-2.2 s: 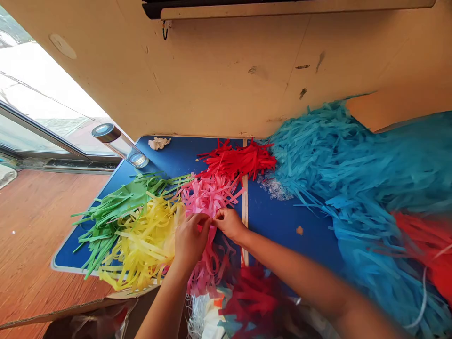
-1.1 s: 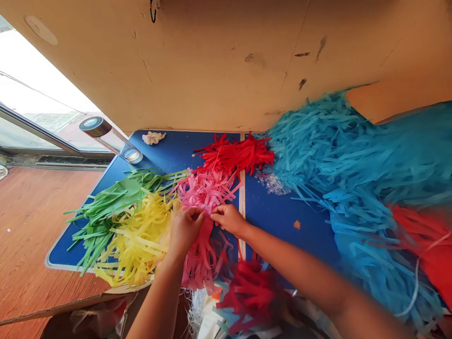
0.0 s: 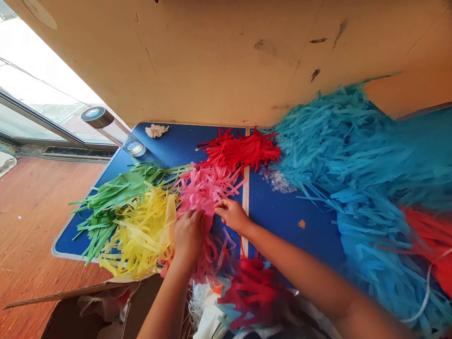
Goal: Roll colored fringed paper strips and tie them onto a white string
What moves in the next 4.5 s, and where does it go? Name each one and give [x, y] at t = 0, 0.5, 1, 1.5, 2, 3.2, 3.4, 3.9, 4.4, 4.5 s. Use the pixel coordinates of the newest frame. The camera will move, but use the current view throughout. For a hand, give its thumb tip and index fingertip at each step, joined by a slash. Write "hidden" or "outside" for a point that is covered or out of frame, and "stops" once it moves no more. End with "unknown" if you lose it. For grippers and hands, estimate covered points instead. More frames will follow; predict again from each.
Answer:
pink fringed paper strip: [208, 209] [207, 212] [208, 212] [208, 211] [207, 211] [198, 215] [198, 215] [194, 225] [153, 191] [138, 178]
left hand: [204, 215]/[205, 215] [206, 216]/[210, 218] [205, 216]/[208, 219] [205, 216]/[209, 219] [204, 215]/[208, 219] [192, 206]/[193, 205] [188, 204]/[189, 204] [194, 214]/[189, 216] [116, 171]/[121, 168] [95, 145]/[103, 143]
right hand: [214, 210]/[213, 210] [213, 208]/[215, 211] [213, 208]/[215, 211] [212, 207]/[216, 211] [214, 206]/[216, 211] [213, 211]/[209, 211] [200, 233]/[199, 217] [198, 251]/[196, 222] [201, 252]/[202, 225] [202, 252]/[205, 226]

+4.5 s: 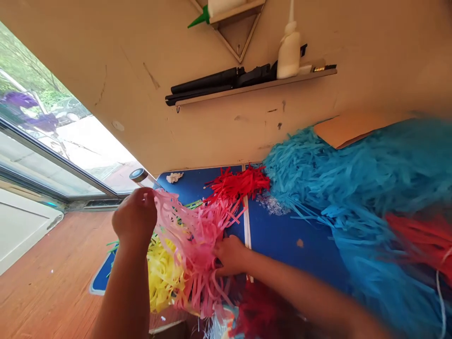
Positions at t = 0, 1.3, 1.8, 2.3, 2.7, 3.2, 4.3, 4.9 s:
pink fringed paper strip: [169, 209] [298, 241] [294, 231] [269, 242] [274, 241] stops
left hand: [149, 194]/[151, 192] [284, 246]/[289, 248] [305, 254]/[302, 238] [260, 280]/[261, 274] [260, 253]/[267, 253] [256, 243]/[254, 252] [261, 253]/[265, 251] [265, 248]/[265, 249]
right hand: [213, 277]/[215, 253] [390, 250]/[391, 234] [313, 230]/[302, 224] [284, 253]/[275, 246] [288, 251]/[288, 255] [279, 239]/[289, 244] [286, 244]/[287, 248] [282, 243]/[278, 241]

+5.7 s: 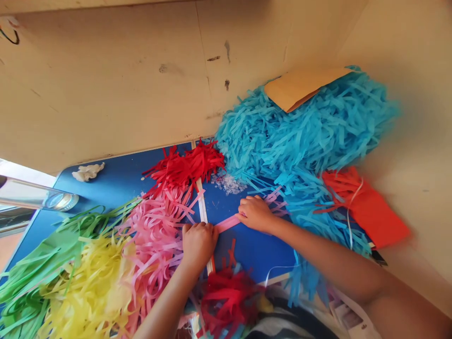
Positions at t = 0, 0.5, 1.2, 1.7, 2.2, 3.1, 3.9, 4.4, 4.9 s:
pink fringed paper strip: [227, 223] [226, 222] [225, 221] [229, 221] [231, 220] [228, 219] [228, 217] [229, 217] [233, 234]
left hand: [215, 226]/[210, 235] [211, 224]/[212, 223] [219, 227]/[222, 229] [215, 227]/[215, 229] [216, 227]/[224, 225] [218, 226]/[225, 223] [217, 220]/[215, 224] [223, 222]/[228, 221] [221, 238]/[229, 235]
right hand: [238, 214]/[244, 217] [236, 214]/[237, 207] [232, 220]/[233, 222] [243, 211]/[245, 212] [241, 212]/[241, 213] [235, 215]/[236, 217] [242, 208]/[244, 212] [233, 215]/[235, 220] [226, 233]/[229, 242]

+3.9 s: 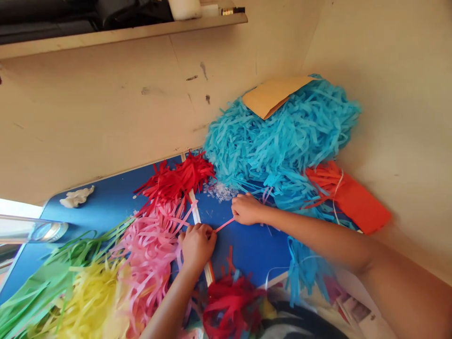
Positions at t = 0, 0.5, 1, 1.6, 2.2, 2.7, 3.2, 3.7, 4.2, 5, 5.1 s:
pink fringed paper strip: [224, 225] [224, 225] [225, 241] [225, 281] [204, 269] [202, 271] [211, 289] [217, 289] [202, 286] [201, 275] [203, 278]
left hand: [212, 230]/[212, 234] [218, 231]/[224, 229] [214, 246]/[221, 242] [220, 263]/[228, 261] [208, 274]/[207, 275] [204, 273]/[210, 273] [211, 275]/[218, 269] [205, 274]/[219, 270] [198, 262]/[203, 265] [195, 244]/[198, 239] [198, 244]/[201, 239]
right hand: [236, 214]/[239, 218] [228, 223]/[231, 227] [218, 241]/[223, 250] [218, 260]/[224, 251] [208, 273]/[211, 274] [215, 269]/[212, 275] [217, 268]/[218, 271] [219, 251]/[222, 254] [216, 215]/[214, 217] [219, 204]/[221, 206] [219, 203]/[221, 205]

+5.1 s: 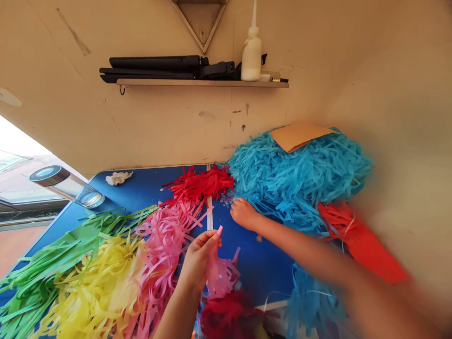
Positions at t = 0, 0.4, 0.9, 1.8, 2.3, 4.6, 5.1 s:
pink fringed paper strip: [218, 266] [222, 267] [228, 272] [239, 270] [243, 271] hidden [281, 278]
white string: [343, 245] [343, 245] [343, 245] [343, 245] [343, 245] hidden [293, 233]
small clear plastic ring: hidden [224, 229] [236, 240] [248, 244] [250, 248] hidden hidden
left hand: [221, 234]/[219, 234] [226, 234]/[225, 234] [237, 242]/[235, 246] [246, 247]/[247, 246] [248, 250]/[252, 248] unknown
right hand: [234, 212]/[235, 214] [224, 230]/[224, 232] [238, 241]/[237, 245] [253, 243]/[252, 241] [252, 245]/[252, 246] unknown

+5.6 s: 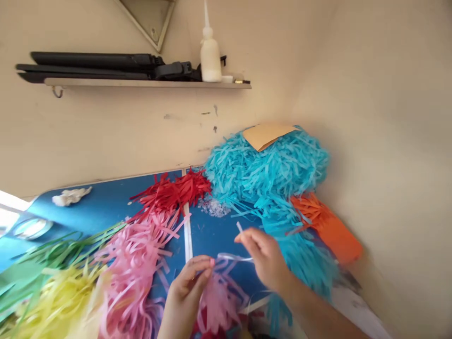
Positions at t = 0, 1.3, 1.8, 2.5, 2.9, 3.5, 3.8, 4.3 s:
pink fringed paper strip: [216, 296] [223, 298] [217, 305] [208, 313] stops
yellow fringed paper strip: hidden hidden hidden outside outside [192, 248] [216, 251] [207, 255]
white string: [236, 258] [274, 234] hidden hidden hidden [327, 236] stops
left hand: [214, 272]/[214, 270] [228, 271]/[224, 269] unknown
right hand: [243, 231]/[238, 243] [333, 199]/[329, 206] unknown

